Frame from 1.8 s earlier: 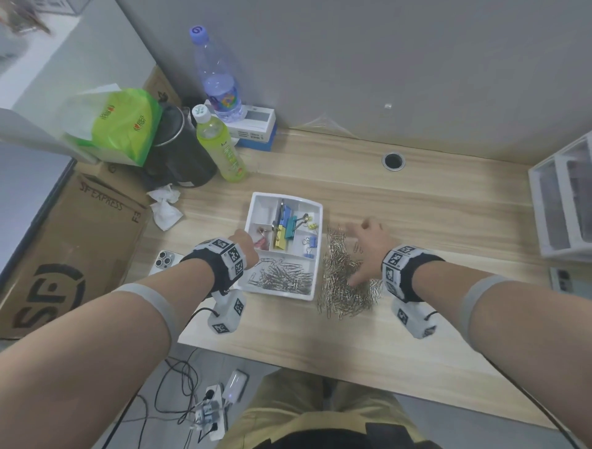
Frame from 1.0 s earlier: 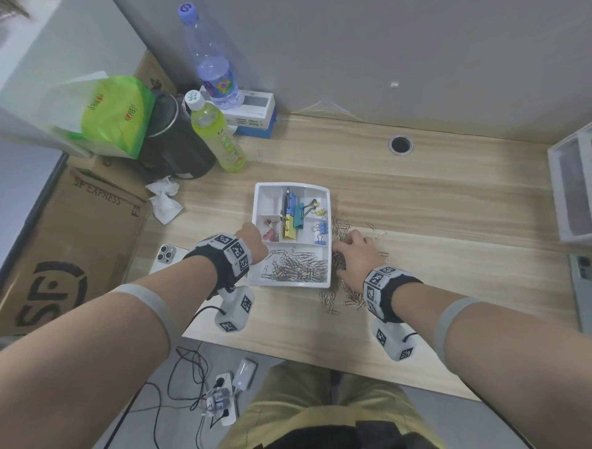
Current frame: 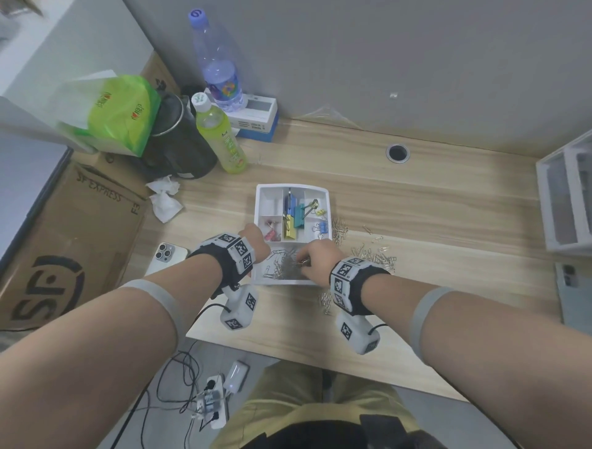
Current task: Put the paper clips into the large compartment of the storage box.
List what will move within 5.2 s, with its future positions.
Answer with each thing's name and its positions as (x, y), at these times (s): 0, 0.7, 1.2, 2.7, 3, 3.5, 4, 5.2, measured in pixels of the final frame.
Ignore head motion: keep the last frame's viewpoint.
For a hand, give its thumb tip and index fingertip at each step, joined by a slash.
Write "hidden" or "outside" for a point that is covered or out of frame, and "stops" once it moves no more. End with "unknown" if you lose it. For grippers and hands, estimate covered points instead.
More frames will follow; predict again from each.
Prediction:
white compartment storage box: (292, 234) (286, 239) (287, 239) (289, 238) (288, 239) (279, 241) stops
pile of silver paper clips: (344, 264) (351, 275) (339, 273) (337, 283) (337, 283) (337, 281) (336, 285) (334, 286)
left hand: (258, 248)/(253, 239) (253, 248)/(246, 241) (253, 250)/(248, 241) (256, 249)/(251, 241) (255, 249)/(250, 241) (244, 245)/(234, 234) (248, 246)/(238, 234) (245, 247)/(238, 238)
right hand: (304, 267)/(295, 260) (364, 299)/(371, 239) (335, 289)/(340, 247) (300, 275)/(294, 268) (336, 239)/(326, 229) (337, 251)/(328, 225) (343, 260)/(337, 250) (346, 277)/(331, 266)

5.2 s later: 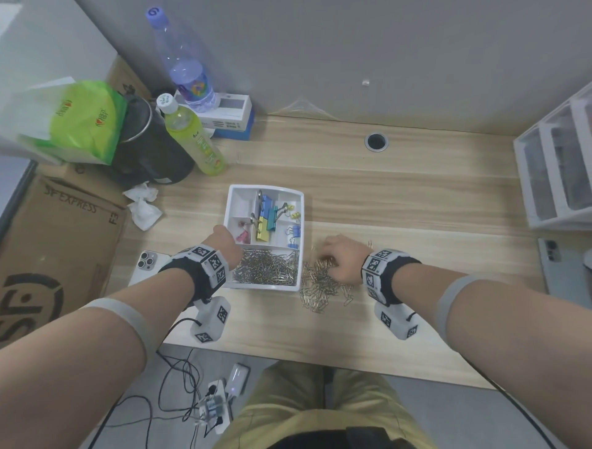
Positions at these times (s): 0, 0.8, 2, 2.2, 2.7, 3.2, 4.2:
pile of silver paper clips: (320, 280) (320, 280) (329, 283) (325, 292) (325, 292) (322, 285) (321, 274)
left hand: (228, 248)/(220, 239) (231, 250)/(222, 240) (238, 252)/(230, 243) stops
right hand: (332, 271)/(317, 260) (330, 302)/(321, 247) (329, 262)/(324, 254) (304, 260)/(299, 250) (301, 265)/(302, 235) (326, 307)/(321, 256) (309, 290)/(315, 251)

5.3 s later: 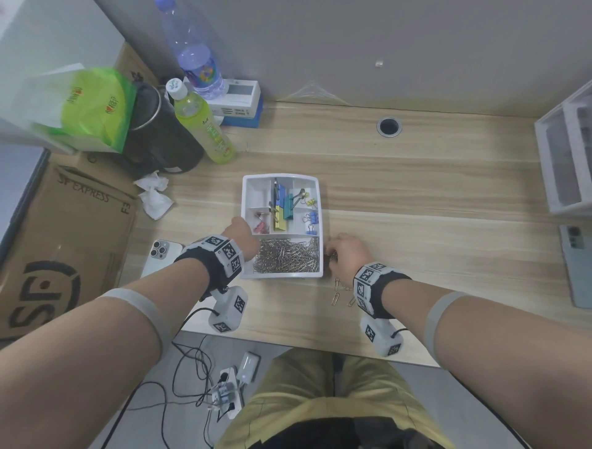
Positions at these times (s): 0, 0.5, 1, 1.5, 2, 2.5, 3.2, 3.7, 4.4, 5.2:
right hand: (335, 260)/(327, 256) (328, 243)/(322, 240) (300, 263)/(288, 261) (358, 293)/(344, 234) (337, 272)/(341, 233) (347, 278)/(343, 240) (344, 298)/(346, 240) (327, 301)/(340, 240) (331, 267)/(337, 238) (328, 264)/(325, 249)

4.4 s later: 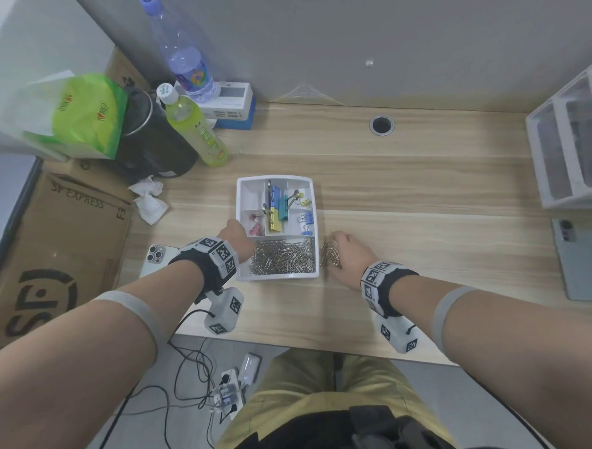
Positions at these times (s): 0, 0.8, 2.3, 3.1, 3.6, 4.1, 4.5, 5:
pile of silver paper clips: (331, 254) (330, 254) (341, 252) (330, 260) (328, 260) (333, 261) (333, 263) (331, 267)
right hand: (327, 266)/(333, 238) (324, 264)/(321, 249) (365, 239)/(364, 229) (334, 260)/(326, 259) (322, 276)/(324, 264) (325, 264)/(328, 262) (336, 268)/(325, 261) (334, 265)/(327, 268)

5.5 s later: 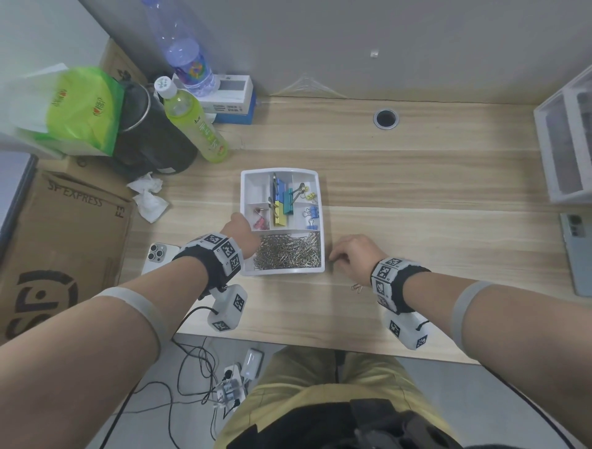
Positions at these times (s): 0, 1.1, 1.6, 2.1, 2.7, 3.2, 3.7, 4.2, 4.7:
white compartment storage box: (281, 221) (282, 221) (283, 221) (283, 219) (283, 218) (286, 217) (314, 220) (338, 178) (329, 130)
pile of silver paper clips: (335, 263) (336, 260) (337, 258) hidden hidden (326, 230) (304, 248) (311, 192) (303, 137)
left hand: (251, 236)/(243, 229) (253, 235)/(244, 226) (253, 233)/(243, 227) (252, 230)/(243, 224) (252, 230)/(243, 223) (253, 230)/(246, 220) (277, 218)/(277, 203) (296, 154)/(275, 150) (281, 137)/(275, 145)
right hand: (341, 261)/(331, 262) (354, 286)/(352, 286) (342, 264)/(337, 253) (336, 259)/(336, 261) (340, 258)/(329, 263) (325, 236)/(319, 235) (358, 202)/(358, 185) (389, 174)/(396, 191) (374, 136)/(382, 151)

